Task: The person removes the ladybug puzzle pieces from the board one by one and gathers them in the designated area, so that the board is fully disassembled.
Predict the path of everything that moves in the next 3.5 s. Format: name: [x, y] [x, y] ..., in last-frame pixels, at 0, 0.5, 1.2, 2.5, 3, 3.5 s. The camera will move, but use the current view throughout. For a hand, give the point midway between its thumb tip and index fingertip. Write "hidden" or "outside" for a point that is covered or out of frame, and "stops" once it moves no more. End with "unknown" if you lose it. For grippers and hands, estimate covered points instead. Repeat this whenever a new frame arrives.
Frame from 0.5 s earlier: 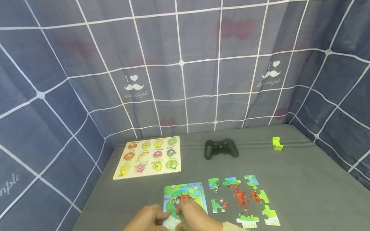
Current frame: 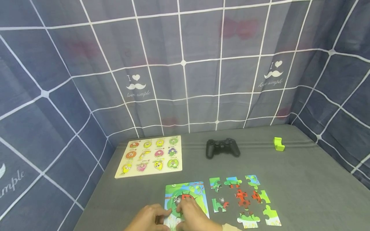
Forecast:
white and green corner jigsaw piece: [172, 221] [171, 221] [234, 221] [223, 227] [223, 227] hidden
left hand: [169, 225] [168, 226] [167, 230] outside outside unknown
right hand: [174, 224] [171, 225] [235, 225] outside outside unknown

